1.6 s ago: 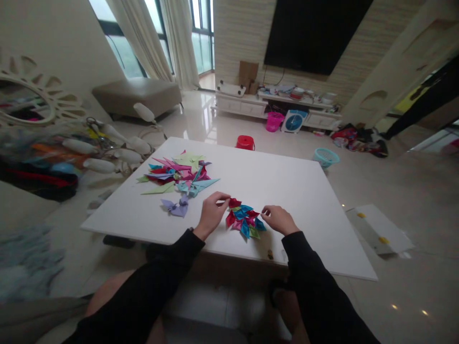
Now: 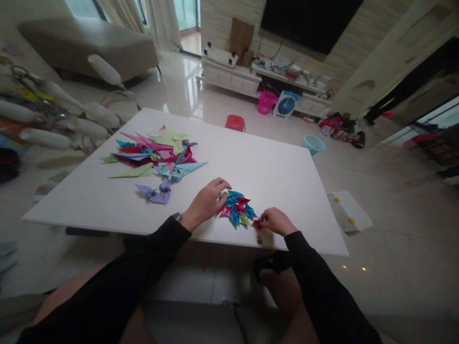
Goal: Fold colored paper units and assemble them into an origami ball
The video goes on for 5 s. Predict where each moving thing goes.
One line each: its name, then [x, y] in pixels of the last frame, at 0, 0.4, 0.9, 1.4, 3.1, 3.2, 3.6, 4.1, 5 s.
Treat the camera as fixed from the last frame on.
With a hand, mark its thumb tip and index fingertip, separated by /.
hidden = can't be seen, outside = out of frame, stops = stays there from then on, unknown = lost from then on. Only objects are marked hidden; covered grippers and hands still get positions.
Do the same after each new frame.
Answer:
magenta folded paper unit: hidden hidden hidden hidden [154, 152] [157, 153] [229, 195] [235, 204] [262, 198]
left hand: [225, 195]/[233, 191] [227, 195]/[234, 193] [225, 195]/[233, 192] [222, 195]/[231, 192] [159, 151]/[158, 150] [160, 149]/[158, 148] [227, 205]/[231, 205] [229, 214]/[236, 215] [230, 211]/[234, 209]
right hand: [260, 223]/[261, 224] [254, 218]/[256, 219] [255, 218]/[256, 218] [256, 218]/[257, 221] [261, 207]/[261, 208] [261, 207]/[261, 208] [257, 202]/[256, 205] [239, 203]/[239, 207] [263, 199]/[265, 202]

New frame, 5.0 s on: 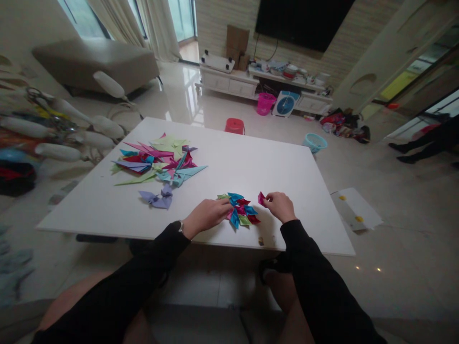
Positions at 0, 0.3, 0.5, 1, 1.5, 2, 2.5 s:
magenta folded paper unit: [262, 199] [260, 205] [257, 207] [257, 205] [253, 204] stops
left hand: [229, 213]/[233, 211] [224, 207]/[229, 204] [221, 206]/[227, 202] [218, 203]/[223, 201] [217, 203]/[223, 200] [216, 203]/[222, 202] [214, 203]/[219, 202]
right hand: [263, 200]/[265, 202] [262, 205]/[264, 207] [259, 206]/[262, 208] [259, 203]/[262, 206] [254, 203]/[257, 205] [256, 204]/[258, 205] [252, 203]/[254, 204]

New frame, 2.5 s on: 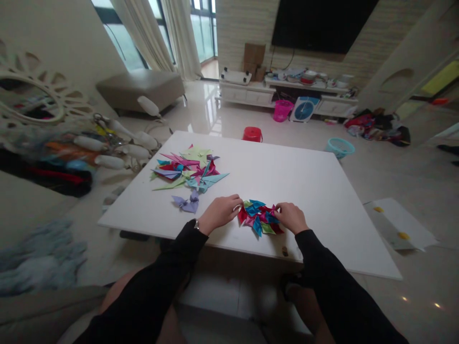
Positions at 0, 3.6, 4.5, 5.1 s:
yellow folded paper unit: hidden [161, 164] [256, 202] [251, 206]
left hand: [239, 209]/[244, 208] [159, 167]/[158, 166] [250, 205]/[258, 201] [251, 203]/[249, 197]
right hand: [275, 211]/[276, 212] [278, 207]/[280, 211] [269, 202]/[265, 201] [254, 209]/[254, 208]

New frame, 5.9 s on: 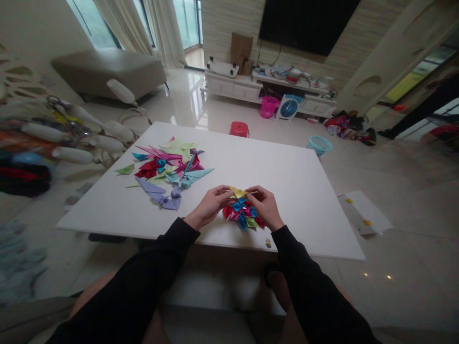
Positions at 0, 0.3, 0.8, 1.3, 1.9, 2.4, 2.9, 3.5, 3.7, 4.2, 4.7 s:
yellow folded paper unit: [239, 193] [237, 193] [240, 196] [240, 197] [241, 192] [241, 191] [243, 194] [242, 193] [242, 193] [253, 190] [252, 191]
left hand: [236, 192]/[234, 191] [239, 194]/[236, 192] [241, 201]/[238, 194] [242, 202]/[237, 194] [245, 200]/[236, 194] [242, 197]/[236, 195] [243, 197]/[237, 196] [242, 197]/[237, 196] [242, 196]/[237, 196] [243, 200]/[238, 196] [229, 194]/[227, 190]
right hand: [246, 195]/[244, 194] [244, 195]/[242, 196] [241, 201]/[241, 198] [242, 199]/[242, 203] [242, 195]/[244, 199] [243, 195]/[243, 199] [246, 195]/[247, 200] [247, 195]/[247, 200] [247, 195]/[248, 200] [256, 190]/[257, 195] [255, 191]/[256, 194]

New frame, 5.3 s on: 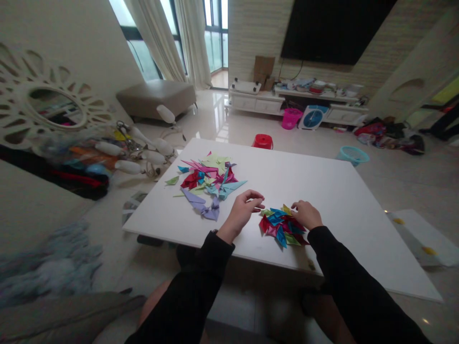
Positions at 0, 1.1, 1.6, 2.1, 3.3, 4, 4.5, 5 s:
red folded paper unit: [189, 182] [189, 182] [200, 175] [215, 166] [281, 212] [284, 210] stops
left hand: [264, 199]/[262, 199] [191, 185]/[187, 186] unknown
right hand: [291, 210]/[292, 210] [304, 211]/[303, 215] [310, 210]/[308, 214] [313, 210]/[310, 213] [285, 211]/[284, 214] [288, 210]/[287, 211] stops

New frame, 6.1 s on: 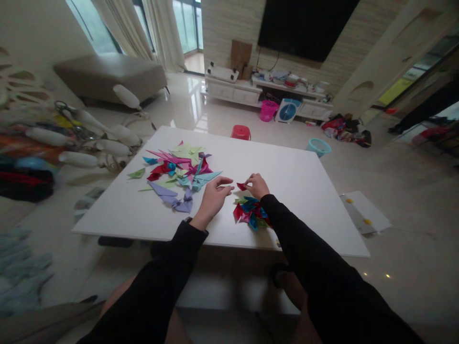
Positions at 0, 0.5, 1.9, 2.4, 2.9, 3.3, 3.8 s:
green folded paper unit: [137, 174] [137, 174] [137, 174] [139, 174] [145, 151] [259, 192] [258, 197]
right hand: [244, 186]/[244, 187] [248, 193]/[246, 190] [263, 213]/[263, 217] [261, 212]/[260, 216] [269, 210]/[268, 214] [275, 204]/[273, 208] [267, 199]/[266, 200]

